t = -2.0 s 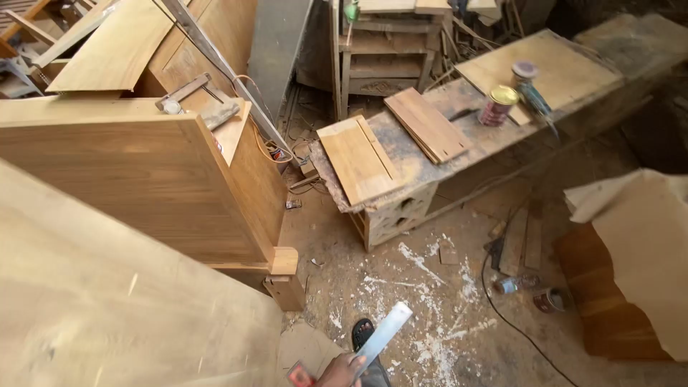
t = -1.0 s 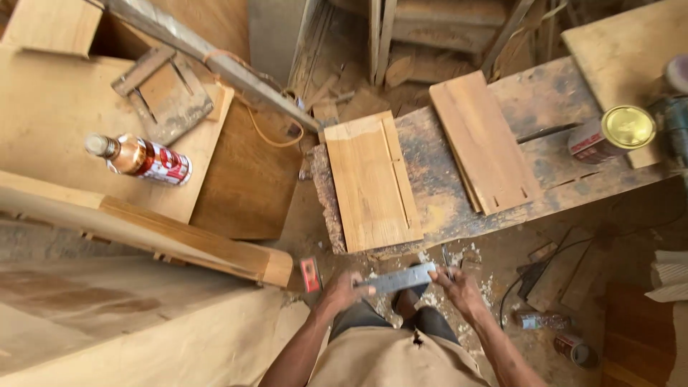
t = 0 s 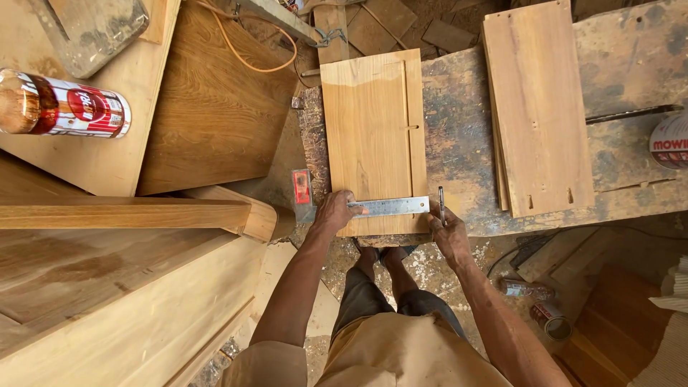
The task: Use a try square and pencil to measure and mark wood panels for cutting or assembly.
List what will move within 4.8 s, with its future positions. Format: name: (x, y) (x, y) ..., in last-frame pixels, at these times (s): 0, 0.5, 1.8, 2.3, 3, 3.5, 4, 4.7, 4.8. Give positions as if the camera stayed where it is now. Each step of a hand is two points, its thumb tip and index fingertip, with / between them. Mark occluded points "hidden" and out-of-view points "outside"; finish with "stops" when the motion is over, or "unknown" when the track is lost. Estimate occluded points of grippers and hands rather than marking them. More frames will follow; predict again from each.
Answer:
steel try square with red handle: (361, 209) (358, 211) (359, 217) (423, 170) (432, 170) stops
pencil: (442, 205) (429, 212) (406, 217) (458, 234) (545, 222) (565, 208) (542, 257) (459, 246) (446, 245)
dark brown grooved wood panel: (539, 109) (539, 109) (539, 109) (539, 109) (539, 109) (559, 115) (495, 175) (282, 183) (269, 209)
left hand: (362, 210)/(352, 207) (360, 210)/(351, 208) (364, 216)/(358, 212) (391, 190)/(384, 177) (358, 254)/(350, 246) (356, 256)/(349, 246) (393, 211)/(386, 187) (238, 193)/(269, 169) (242, 183)/(274, 152)
right hand: (427, 216)/(427, 207) (424, 223)/(425, 213) (412, 230)/(409, 209) (451, 240)/(463, 229) (526, 220)/(523, 221) (540, 199)/(528, 196) (509, 266)/(538, 234) (447, 255)/(439, 270) (430, 252)/(420, 273)

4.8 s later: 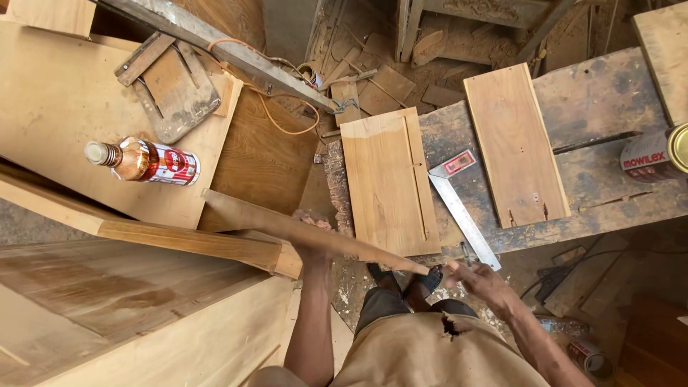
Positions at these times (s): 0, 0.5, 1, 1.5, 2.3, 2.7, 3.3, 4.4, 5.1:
pencil: (467, 258) (446, 258) (477, 265) (493, 273) hidden hidden hidden (445, 218) (448, 218)
dark brown grooved wood panel: (312, 233) (301, 264) (367, 213) (372, 246) (405, 271) (410, 267) (395, 236) (392, 220) (394, 222)
left hand: (289, 218)/(311, 193) (276, 268)/(310, 229) (291, 239)/(331, 214) (339, 239)/(319, 217) (354, 252)/(364, 243) (379, 279)/(386, 272) (367, 253)/(378, 247) stops
right hand: (453, 265)/(448, 286) (435, 274)/(426, 271) (445, 289)/(435, 269) (469, 290)/(458, 281) (428, 289)/(434, 257) (452, 272)/(443, 252) (423, 223)/(414, 234) (424, 225)/(417, 229) (426, 224)/(418, 230)

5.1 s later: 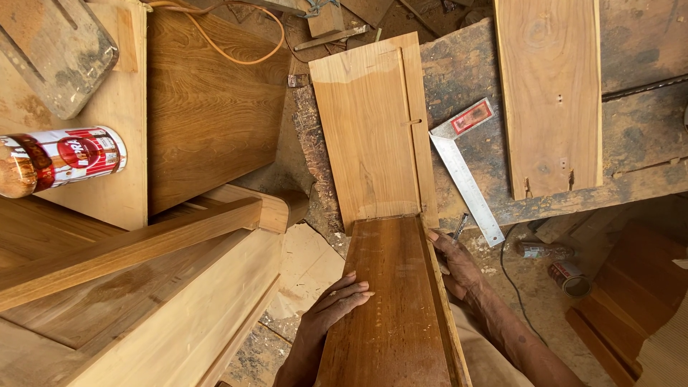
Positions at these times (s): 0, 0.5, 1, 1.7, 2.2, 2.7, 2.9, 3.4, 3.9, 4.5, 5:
pencil: (460, 227) (484, 225) (489, 222) (451, 223) (448, 217) (459, 215) (465, 209) (472, 202) (491, 211) (471, 206) (486, 211)
dark brown grooved wood panel: (391, 301) (387, 304) (385, 307) (386, 307) (385, 308) stops
right hand: (432, 237)/(421, 235) (460, 237)/(448, 227) (464, 232)/(454, 225) (437, 234)/(428, 233) (429, 229)/(423, 230) (469, 202)/(457, 230) (447, 206)/(445, 219) (451, 201)/(447, 202) (466, 211)/(464, 210) (451, 209)/(448, 206) (463, 211)/(460, 210)

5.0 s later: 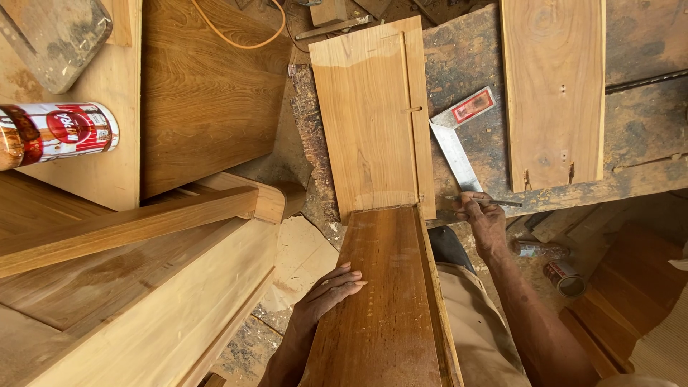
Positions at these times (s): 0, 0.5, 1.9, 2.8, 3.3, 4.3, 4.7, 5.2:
pencil: (488, 201) (482, 199) (486, 198) (454, 186) (495, 189) (484, 192) (444, 196) (441, 198)
right hand: (464, 200)/(462, 199) (462, 199)/(460, 198) (463, 198)/(461, 199) (427, 198)/(427, 195) (471, 187)/(472, 186) (470, 193)/(466, 196) (437, 211)/(428, 218) (431, 215)/(425, 220)

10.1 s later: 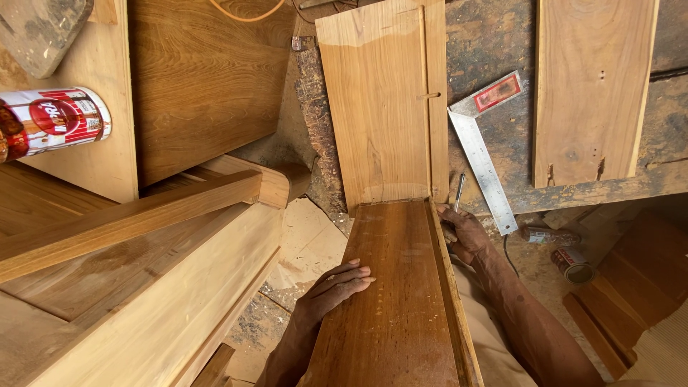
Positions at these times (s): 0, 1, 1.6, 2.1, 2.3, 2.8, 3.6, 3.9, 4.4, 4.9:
pencil: (459, 192) (458, 192) (454, 196) (454, 197) (454, 198) (454, 198) (456, 199) (458, 199) (490, 200) (523, 202)
left hand: (355, 301)/(373, 286) (357, 310)/(370, 286) (356, 301)/(364, 294) stops
right hand: (442, 212)/(441, 214) (440, 211)/(436, 211) (436, 210)/(432, 214) (436, 216)/(433, 218) (435, 213)/(431, 219) (437, 215)/(432, 217) (438, 216)/(433, 216) (440, 215)/(433, 214) (475, 208)/(461, 211) (497, 206)/(480, 209)

